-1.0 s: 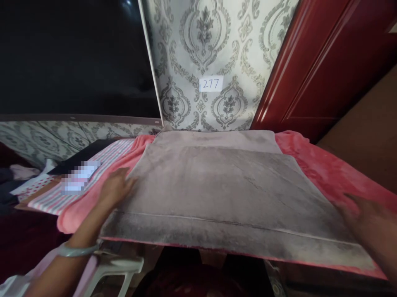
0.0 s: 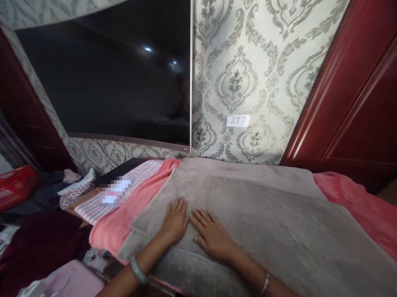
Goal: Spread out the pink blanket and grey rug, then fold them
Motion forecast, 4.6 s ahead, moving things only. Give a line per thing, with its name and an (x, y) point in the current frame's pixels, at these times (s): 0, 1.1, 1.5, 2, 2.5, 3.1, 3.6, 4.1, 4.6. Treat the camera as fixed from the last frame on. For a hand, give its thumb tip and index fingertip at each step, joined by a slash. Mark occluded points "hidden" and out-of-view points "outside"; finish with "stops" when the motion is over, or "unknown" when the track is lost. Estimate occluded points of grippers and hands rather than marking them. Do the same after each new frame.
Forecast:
grey towel: (251, 227) (254, 224) (236, 215) (230, 210) (237, 208) (225, 205) (224, 207) (223, 204) (238, 205)
left hand: (186, 216)/(187, 203) (186, 176)/(186, 173) (199, 191)/(200, 182) (246, 223)/(251, 209) (300, 247)/(306, 233) (302, 264)/(325, 254) (297, 265)/(329, 265) (304, 264)/(330, 265) (310, 268)/(325, 257)
right hand: (195, 238)/(189, 216) (181, 243)/(174, 223) (185, 254)/(179, 231) (313, 264)/(307, 239) (348, 258)/(337, 236) (352, 207)/(349, 202) (332, 192)/(335, 197) (344, 205)/(343, 197) (370, 265)/(371, 247)

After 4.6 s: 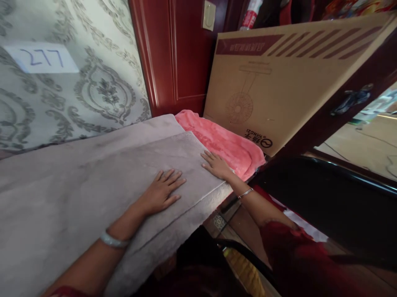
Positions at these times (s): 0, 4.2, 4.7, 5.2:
grey towel: (115, 196) (143, 204) (134, 210) (125, 213)

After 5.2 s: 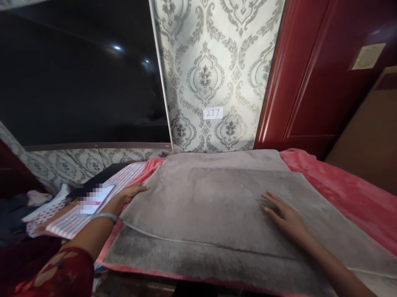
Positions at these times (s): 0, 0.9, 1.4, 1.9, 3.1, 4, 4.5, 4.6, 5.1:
grey towel: (225, 206) (213, 199) (212, 205) (213, 203) (228, 209) (224, 207) (222, 205) (223, 203) (265, 205)
left hand: (151, 190)/(151, 188) (147, 199)/(149, 201) (147, 198)/(150, 200) (146, 198)/(150, 200) (149, 196)/(148, 198) (148, 195)/(149, 195) (148, 195)/(149, 193) (149, 191)/(154, 187) (234, 179)/(237, 172)

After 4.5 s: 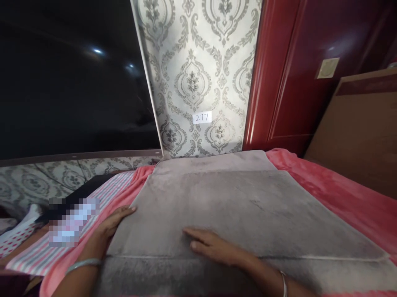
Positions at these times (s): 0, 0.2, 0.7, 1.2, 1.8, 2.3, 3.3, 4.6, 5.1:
grey towel: (218, 211) (219, 210) (261, 208) (255, 211) (255, 212) (253, 211) (254, 207) (249, 207) (250, 206)
left hand: (138, 210)/(140, 207) (139, 206)/(144, 200) (229, 184)/(230, 176) (192, 184)/(192, 185) (194, 191)/(191, 185) (197, 192)/(193, 184) (198, 192)/(194, 183) (196, 186)/(189, 179) (201, 180)/(202, 170)
right hand: (189, 249)/(181, 232) (196, 223)/(190, 213) (238, 182)/(224, 184) unknown

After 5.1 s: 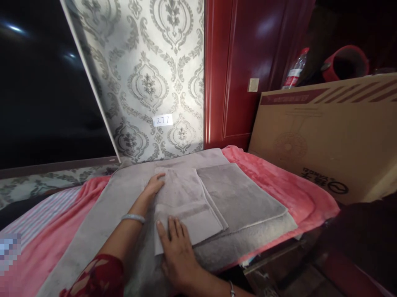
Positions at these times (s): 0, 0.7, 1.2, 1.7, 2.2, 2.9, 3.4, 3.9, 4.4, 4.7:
grey towel: (208, 200) (170, 216) (173, 217) (173, 215) (175, 211) (177, 215) (174, 215) (147, 227) stops
right hand: (163, 260)/(158, 223) outside/(90, 281) (157, 247)/(155, 224) (176, 244)/(169, 227) (234, 199)/(234, 194) (232, 198)/(234, 198) (222, 185)/(215, 181) unknown

